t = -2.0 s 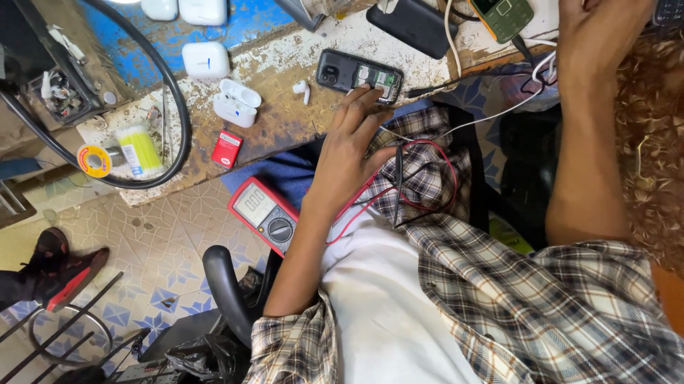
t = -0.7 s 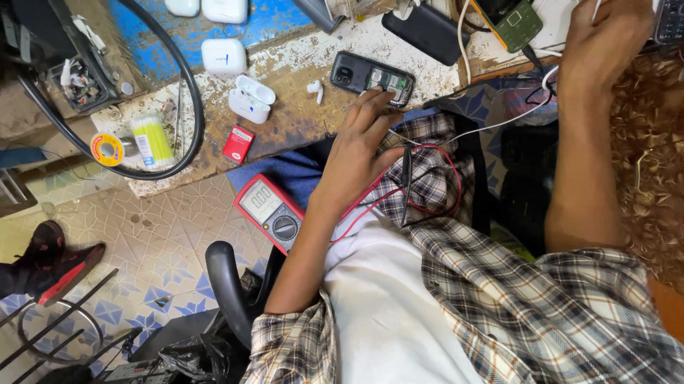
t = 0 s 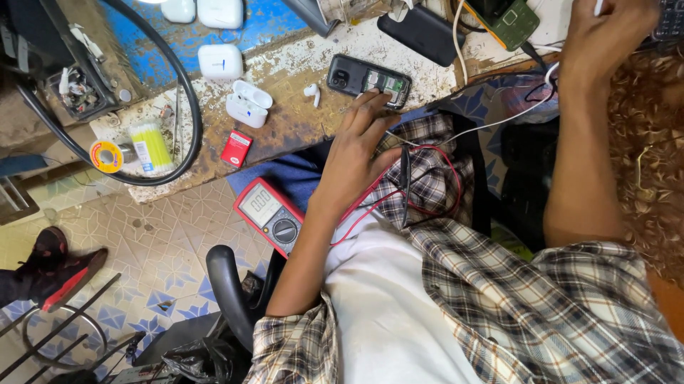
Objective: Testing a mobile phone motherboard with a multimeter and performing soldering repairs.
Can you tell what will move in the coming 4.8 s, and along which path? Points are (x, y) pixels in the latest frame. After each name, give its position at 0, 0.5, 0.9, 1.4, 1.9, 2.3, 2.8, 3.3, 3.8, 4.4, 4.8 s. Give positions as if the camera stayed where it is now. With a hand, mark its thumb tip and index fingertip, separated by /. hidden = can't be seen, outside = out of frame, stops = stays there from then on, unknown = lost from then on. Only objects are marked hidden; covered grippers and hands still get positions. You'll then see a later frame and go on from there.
white charging cable: (534, 103) (540, 105) (454, 88) (437, 108) (438, 105) (429, 102) (433, 107) (419, 102) (414, 103) (413, 104) (418, 110)
left hand: (406, 152)/(400, 119) (407, 147)/(402, 116) (404, 135)/(397, 108) (402, 117)/(391, 105) (406, 112)/(394, 100) (404, 111)/(392, 100) (405, 112)/(393, 100) (408, 112)/(395, 102) (402, 110)/(393, 106) (399, 112)/(390, 109) (396, 118)/(389, 109)
right hand: outside/(596, 1) outside (453, 84)/(443, 72) (416, 109)/(427, 102) (424, 105)/(432, 94) (428, 105)/(427, 90) (422, 106)/(426, 97) (420, 102)/(423, 108) (416, 107)/(420, 114) (413, 106)/(417, 113) (408, 108)/(415, 103)

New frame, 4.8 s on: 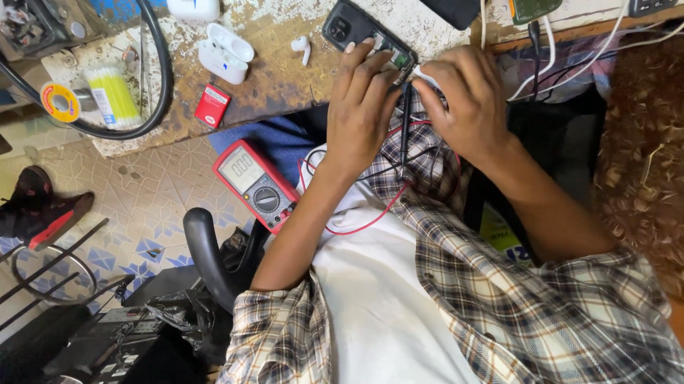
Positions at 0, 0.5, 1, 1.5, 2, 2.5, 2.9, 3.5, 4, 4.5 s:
black keypad phone: (369, 41) (366, 52) (366, 52) (366, 52) (366, 52) (366, 52) (366, 52) (363, 45) (398, 75) (405, 61)
black multimeter probe: (406, 123) (404, 105) (405, 96) (427, 103) (542, 99) (411, 136) (449, 135) (400, 59) (422, 66) hidden
red multimeter probe: hidden (350, 160) (346, 164) (340, 177) (330, 214) (357, 214) (333, 221) (342, 243) (312, 219) (321, 214)
left hand: (400, 86)/(394, 75) (347, 159)/(340, 154) (322, 197)/(341, 187) (336, 197)/(339, 198) (350, 194)/(339, 204) (373, 205)/(386, 201) (336, 203)/(355, 194) (361, 237)/(380, 222) (322, 194)/(333, 180) (332, 189)/(341, 176)
right hand: (416, 75)/(425, 70) (387, 147)/(389, 132) (404, 141)/(395, 134) (409, 125)/(418, 96) (512, 104)/(519, 84) (399, 164)/(400, 138) (430, 164)/(423, 137) (362, 82)/(371, 53) (415, 96)/(405, 69) (431, 72)/(413, 61)

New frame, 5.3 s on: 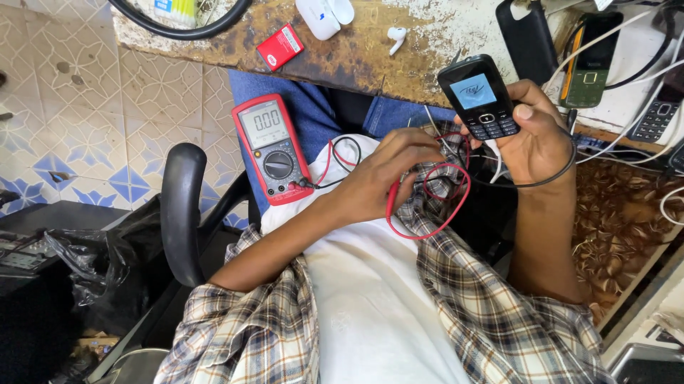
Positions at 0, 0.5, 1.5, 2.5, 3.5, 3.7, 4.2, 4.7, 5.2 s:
black keypad phone: (479, 97) (478, 93) (468, 97) (487, 97) (468, 103) (466, 103) (471, 109) (477, 119) (474, 114)
red phone battery: (280, 48) (280, 48) (334, 77) (470, 99) (509, 115) (514, 110) (486, 120) (484, 134) (480, 130)
black multimeter probe: hidden hidden (513, 114) (518, 123) (551, 117) (549, 110) (545, 121) (538, 119) (530, 113)
left hand: (417, 171)/(436, 156) (398, 180)/(416, 167) (348, 64)/(332, 43) (449, 85)/(448, 47) (460, 126)/(460, 77) (458, 125)/(457, 74) (462, 134)/(463, 79) (466, 147)/(470, 94) (464, 141)/(469, 91)
right hand: (516, 113)/(497, 101) (514, 110)/(497, 97) (457, 133)/(483, 102) (461, 125)/(493, 115) (516, 119)/(520, 82) (525, 113)/(521, 83) (509, 117)/(527, 101) (505, 122)/(503, 110) (496, 121)/(492, 108)

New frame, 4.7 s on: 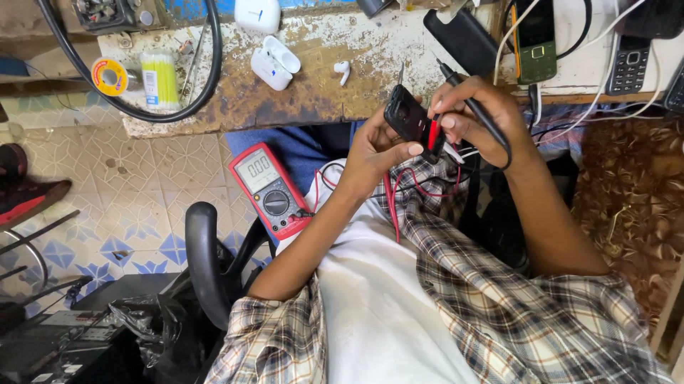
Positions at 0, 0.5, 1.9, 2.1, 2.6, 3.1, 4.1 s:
black keypad phone: (415, 123) (411, 119) (391, 109) (394, 107) (405, 105) (408, 104) outside
white charging cable: (460, 158) (460, 158) (460, 158) (460, 158) (460, 158) (460, 158) outside
red phone battery: (433, 132) (430, 130) (403, 120) hidden hidden hidden hidden
black multimeter probe: (473, 107) (466, 103) (434, 127) (442, 114) (456, 106) (460, 104) hidden
left hand: (423, 148)/(413, 101) (419, 143)/(411, 98) (406, 127)/(386, 97) (405, 115)/(390, 105) (381, 103)/(399, 107) (384, 104)/(401, 107) (402, 112)/(411, 106)
right hand: (444, 118)/(441, 108) (438, 119)/(433, 109) (408, 142)/(400, 113) (416, 127)/(410, 101) (427, 106)/(421, 91) (430, 109)/(425, 92) outside

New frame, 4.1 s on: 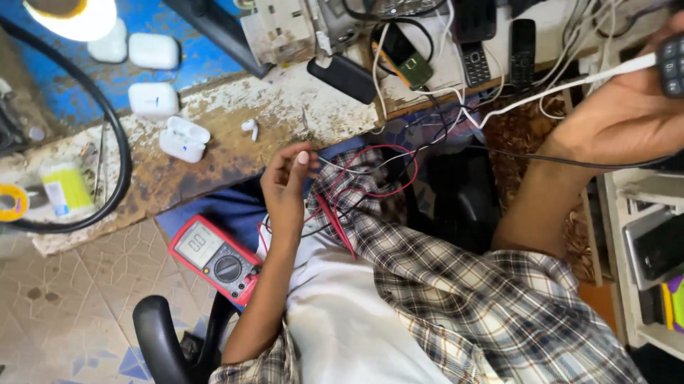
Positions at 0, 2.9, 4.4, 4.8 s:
black keypad phone: (672, 66) (675, 162) (262, 199) (263, 204)
white charging cable: (534, 98) (518, 124) (366, 171) (369, 176)
black multimeter probe: hidden (656, 218) (322, 182) (327, 192)
left hand: (305, 155)/(312, 147) (300, 158)/(305, 148) (266, 212)/(255, 174) (266, 217)/(253, 185)
right hand: outside (652, 197)/outside (307, 187)/(298, 179) (310, 198)/(304, 192)

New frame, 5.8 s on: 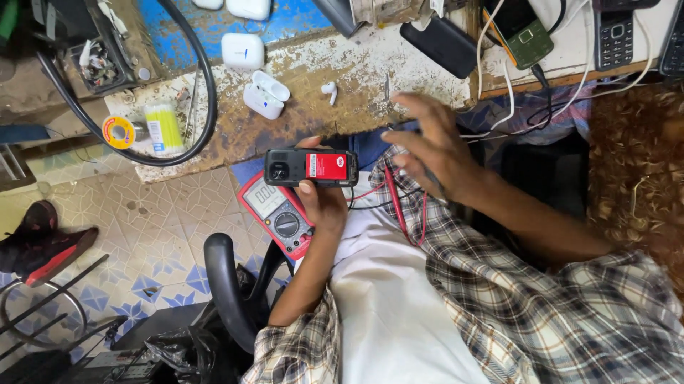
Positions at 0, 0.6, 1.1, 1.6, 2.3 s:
black keypad phone: (311, 166) (327, 159) (332, 153) (342, 164) (354, 184)
red phone battery: (326, 165) (345, 164) (344, 172) hidden hidden
black phone back cover: (439, 46) (447, 33) (363, 155) (350, 164) (355, 184)
black multimeter probe: (411, 160) (465, 89) hidden hidden hidden
left hand: (304, 184)/(304, 146) (318, 172)/(340, 135) (313, 161)/(339, 118) (346, 157)/(343, 124) (322, 167)/(352, 151)
right hand: (395, 160)/(382, 136) (460, 62)/(464, 65) (400, 161)/(393, 165) (378, 162)/(377, 158) (362, 208)/(364, 184)

